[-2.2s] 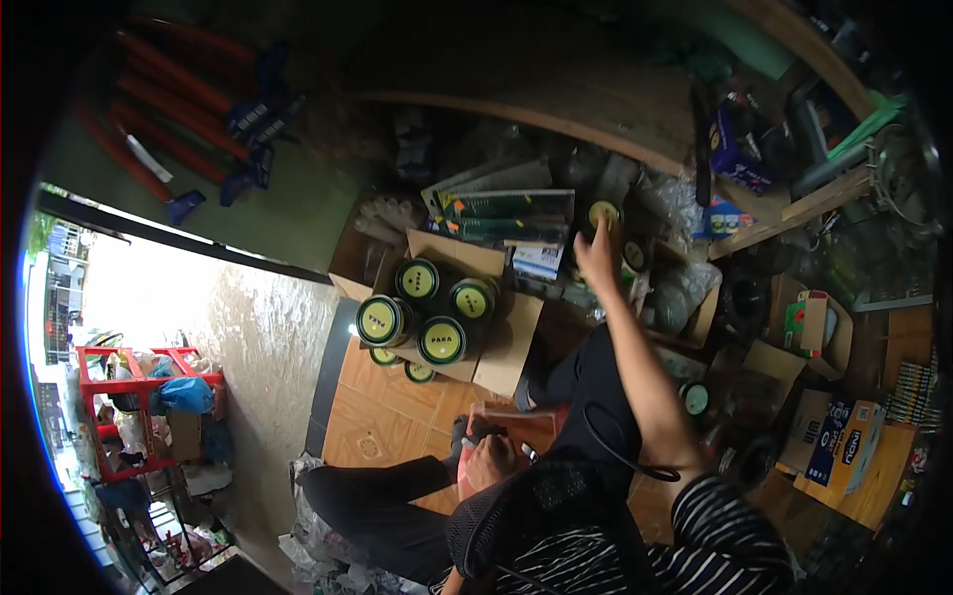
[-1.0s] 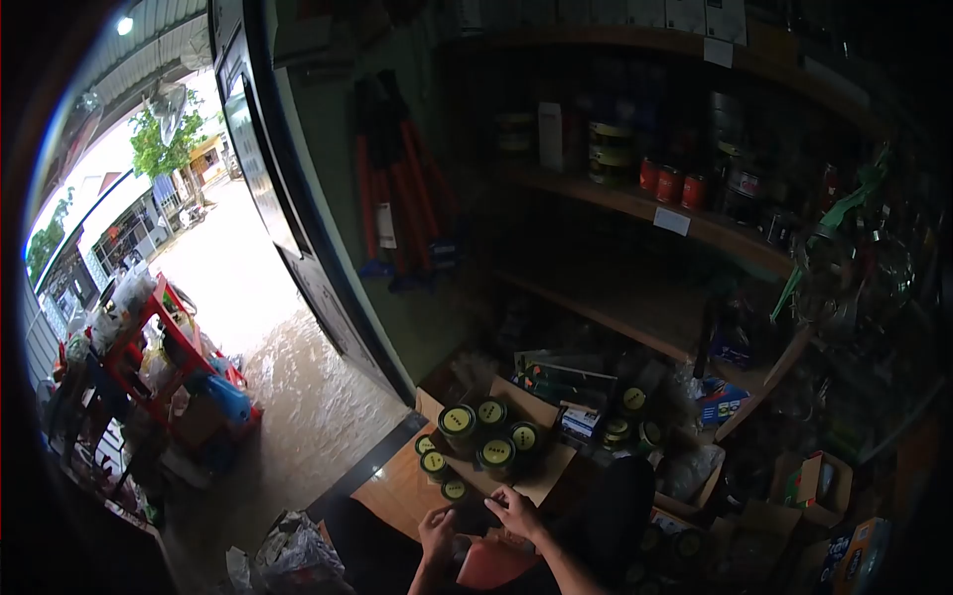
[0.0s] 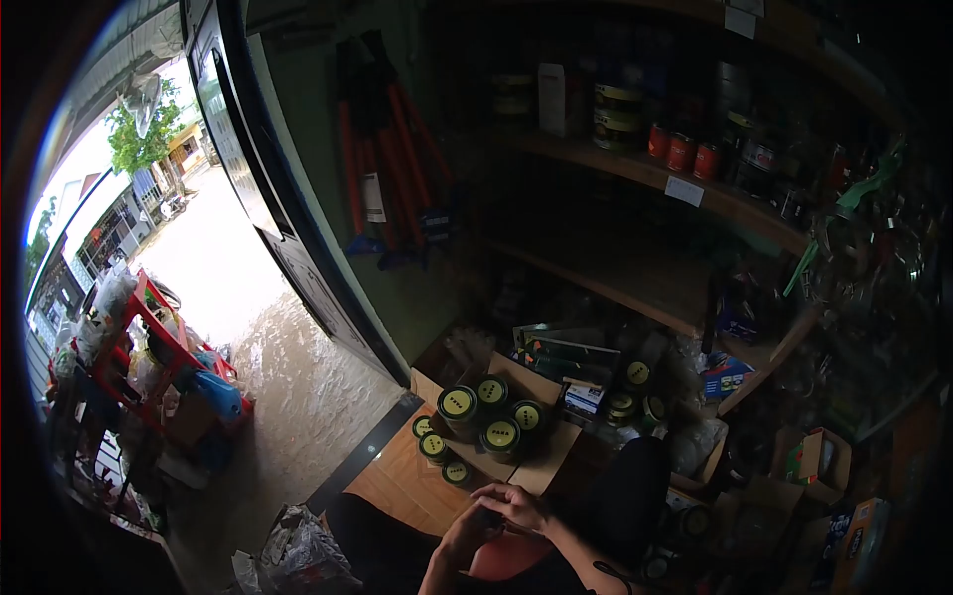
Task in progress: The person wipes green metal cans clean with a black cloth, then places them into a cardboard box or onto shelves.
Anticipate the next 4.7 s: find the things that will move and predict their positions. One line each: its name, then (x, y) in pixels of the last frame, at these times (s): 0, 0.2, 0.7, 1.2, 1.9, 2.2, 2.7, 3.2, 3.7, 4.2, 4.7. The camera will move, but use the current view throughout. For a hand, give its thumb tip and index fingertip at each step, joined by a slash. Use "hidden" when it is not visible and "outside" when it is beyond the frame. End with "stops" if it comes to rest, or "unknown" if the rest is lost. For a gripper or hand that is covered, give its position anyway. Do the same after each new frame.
black cloth: (491, 518) (488, 520) (471, 506) (512, 490) (534, 509) (526, 514) (505, 503) (527, 497) (528, 494) (543, 490) (537, 488)
left hand: (491, 526)/(493, 515) (494, 536)/(496, 526) (437, 502)/(441, 499) (538, 522)/(540, 512) (499, 500)/(490, 490) (486, 504)/(490, 505) (460, 499)/(464, 498) (508, 517)/(507, 513) (512, 522)/(508, 515) stops
right hand: (482, 499)/(472, 496) (483, 499)/(474, 498) (500, 501)/(495, 496) (497, 511)/(491, 510) (510, 514)/(505, 512) (499, 518)/(496, 515) (494, 503)/(485, 499) (504, 491)/(497, 487) (506, 485)/(500, 484) (522, 480)/(527, 478) (514, 488)/(521, 455)

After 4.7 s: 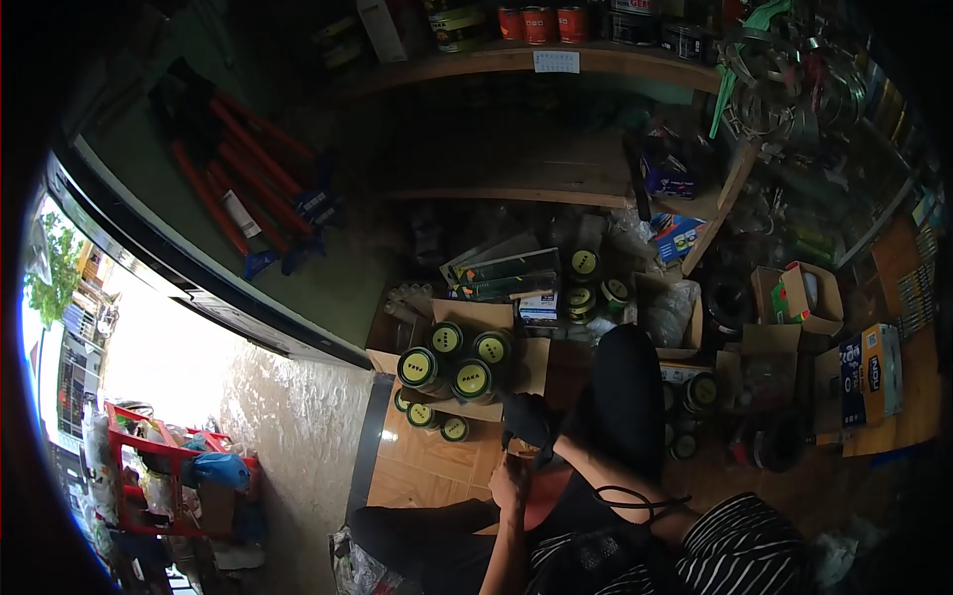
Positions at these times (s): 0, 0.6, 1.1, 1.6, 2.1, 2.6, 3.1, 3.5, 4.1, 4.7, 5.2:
black cloth: (529, 421) (550, 386) (675, 261) (643, 179) (590, 110) (551, 103) (537, 268) (486, 492) (529, 386) (475, 500) (472, 500)
green metal can with yellow label: hidden hidden hidden hidden hidden hidden (486, 247) (454, 510) (433, 483) (435, 503) (438, 497)
left hand: (520, 460)/(516, 464) (523, 458)/(516, 465) (516, 433)/(524, 439) (526, 193)/(518, 175) (545, 165)/(530, 158) (544, 169)/(522, 160) (468, 234)/(482, 228) (423, 515)/(440, 472) (398, 501)/(420, 457) (412, 503)/(428, 474) (463, 488)/(472, 461)
right hand: (506, 430)/(497, 394) (533, 395)/(522, 376) (650, 265)/(647, 239) (617, 179)/(615, 163) (573, 125)/(573, 114) (559, 120)/(559, 112) (532, 272)/(524, 254) (487, 462)/(466, 447) (506, 374)/(491, 374) (473, 521)/(456, 507) (471, 519)/(456, 501)

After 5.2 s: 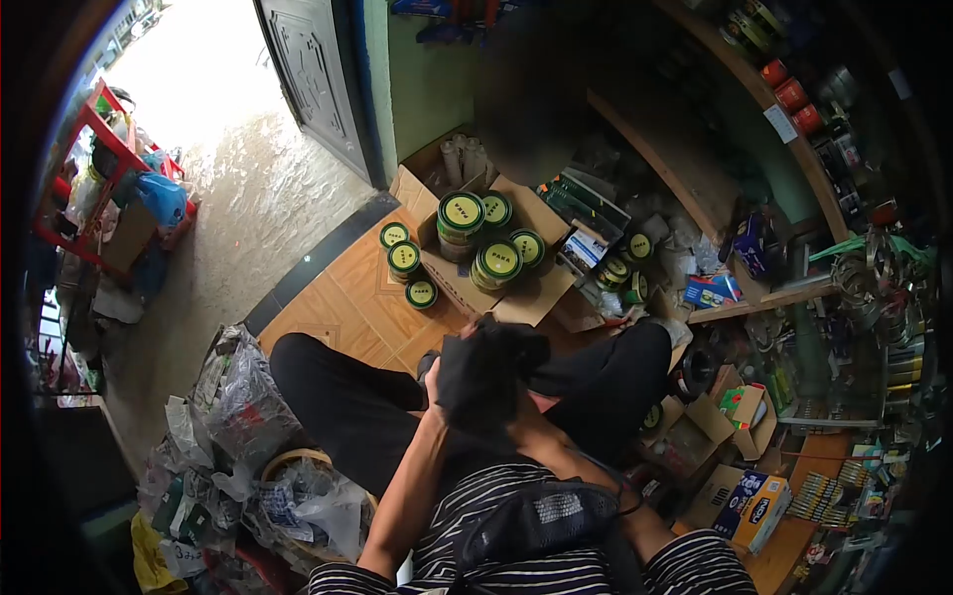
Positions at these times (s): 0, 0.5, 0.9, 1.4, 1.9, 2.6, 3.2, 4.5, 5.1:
black cloth: (485, 376) (474, 359) (477, 346) (467, 345) (445, 342) (460, 355) (456, 368) (471, 351) (448, 350)
left hand: (453, 358)/(473, 335) (439, 347)/(466, 329) (440, 340)/(468, 318) (451, 348)/(472, 335) (477, 352)/(478, 322) (498, 358)/(491, 328) (476, 357)/(471, 327) (420, 340)/(459, 320) (427, 344)/(454, 315)
right hand: (469, 397)/(467, 368) (474, 402)/(467, 380) (473, 384)/(455, 349) (456, 402)/(437, 365) (434, 393)/(448, 322) (497, 332)/(505, 319) (478, 348)/(478, 328) (471, 364)/(483, 320) (448, 368)/(454, 318)

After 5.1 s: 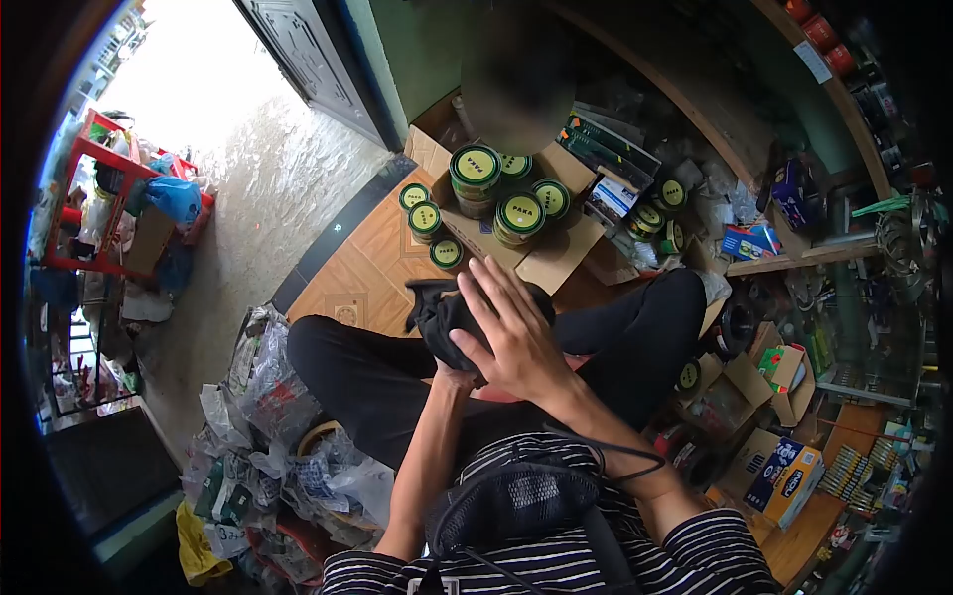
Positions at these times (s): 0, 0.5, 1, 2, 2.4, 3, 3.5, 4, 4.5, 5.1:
black cloth: (454, 320) (474, 313) (478, 324) (493, 346) (482, 299) (468, 317) (459, 302) (470, 308) (522, 312) (538, 292)
green metal can with yellow label: hidden hidden hidden hidden hidden (480, 299) (484, 304) (489, 309) (494, 314) (515, 313)
left hand: (439, 311)/(468, 277) (476, 339)/(455, 287) (474, 322)/(493, 290) (468, 316)/(487, 298) (458, 317)/(477, 293) (441, 302)/(468, 281) (434, 310)/(457, 286) (449, 314)/(474, 289) (519, 355)/(510, 299) (520, 335)/(505, 291)
right hand: (455, 340)/(459, 284) (457, 342)/(465, 277) (493, 337)/(495, 280) (484, 296)/(486, 284) (469, 304)/(483, 279) (479, 315)/(486, 267) (461, 367)/(473, 300) (458, 353)/(474, 291) (544, 269)/(511, 265) (554, 281)/(524, 275)

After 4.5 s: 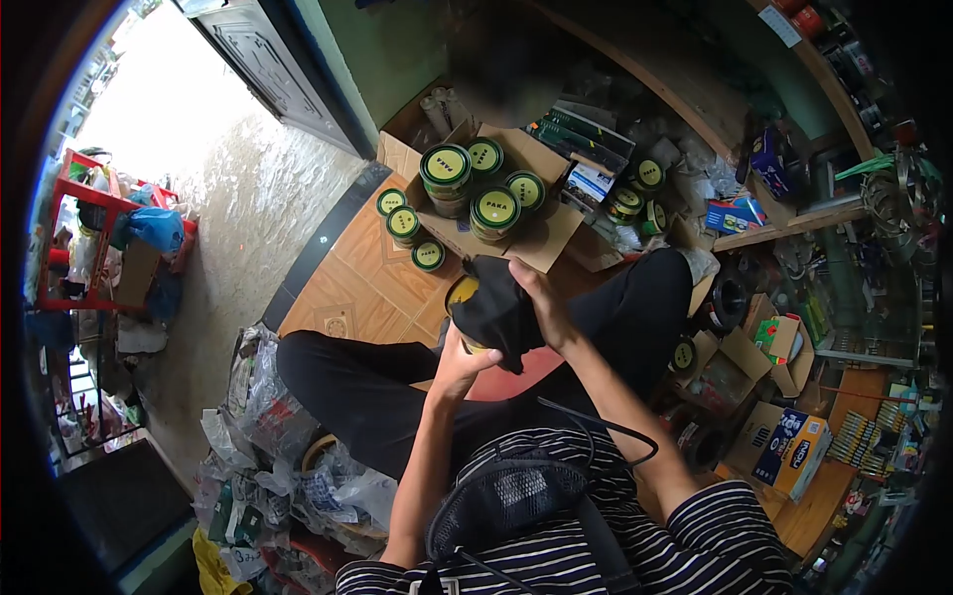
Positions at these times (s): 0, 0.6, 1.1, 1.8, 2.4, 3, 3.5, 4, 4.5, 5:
black cloth: (497, 308) (514, 286) (510, 292) (469, 322) (443, 301) (451, 319) (443, 319) (454, 330) (504, 339) (483, 323)
green metal can with yellow label: (471, 312) (493, 310) (487, 314) (485, 306) (483, 299) hidden hidden hidden (449, 322) (446, 332)
left hand: (499, 351)/(488, 296) (499, 331)/(482, 288) (456, 318)/(477, 294) (417, 307)/(462, 286) (412, 324)/(446, 294) (409, 322)/(439, 296) (404, 311)/(435, 282) (414, 311)/(453, 270) (430, 307)/(459, 270) (424, 318)/(461, 275)
right hand: (514, 262)/(484, 262) (527, 274)/(499, 271) (533, 281)/(504, 269) (466, 333)/(464, 295) (449, 350)/(442, 310) (471, 356)/(464, 312) (468, 334)/(480, 278) (504, 331)/(512, 320) (531, 369)/(537, 357) (484, 334)/(491, 320)

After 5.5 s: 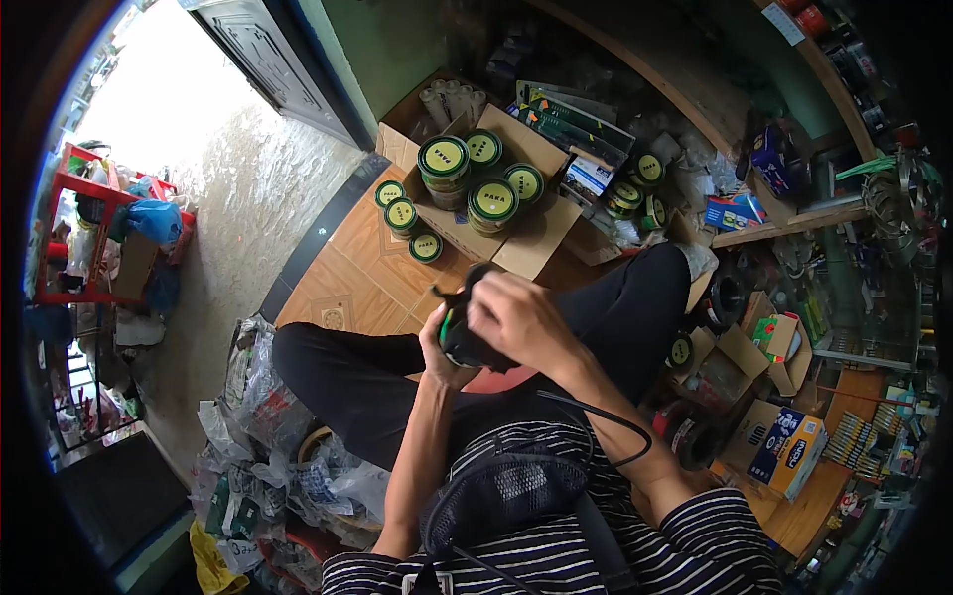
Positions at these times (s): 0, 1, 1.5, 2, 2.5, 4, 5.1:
black cloth: (476, 327) (466, 347) (474, 335) (471, 352) (476, 322) (440, 344) (484, 327)
green metal can with yellow label: (453, 327) (461, 319) (453, 326) (466, 313) (457, 318) (471, 314) (453, 332)
left hand: (436, 307)/(472, 287) (418, 306)/(457, 299) (434, 302)/(474, 294) (425, 307)/(461, 292) (420, 303)/(462, 289) (411, 321)/(444, 299) (424, 301)/(463, 285)
right hand: (473, 314)/(488, 313) (474, 372)/(471, 350) (486, 338)/(477, 314) (478, 352)/(480, 331) (482, 339)/(475, 307) (456, 359)/(446, 324) (477, 335)/(466, 304)

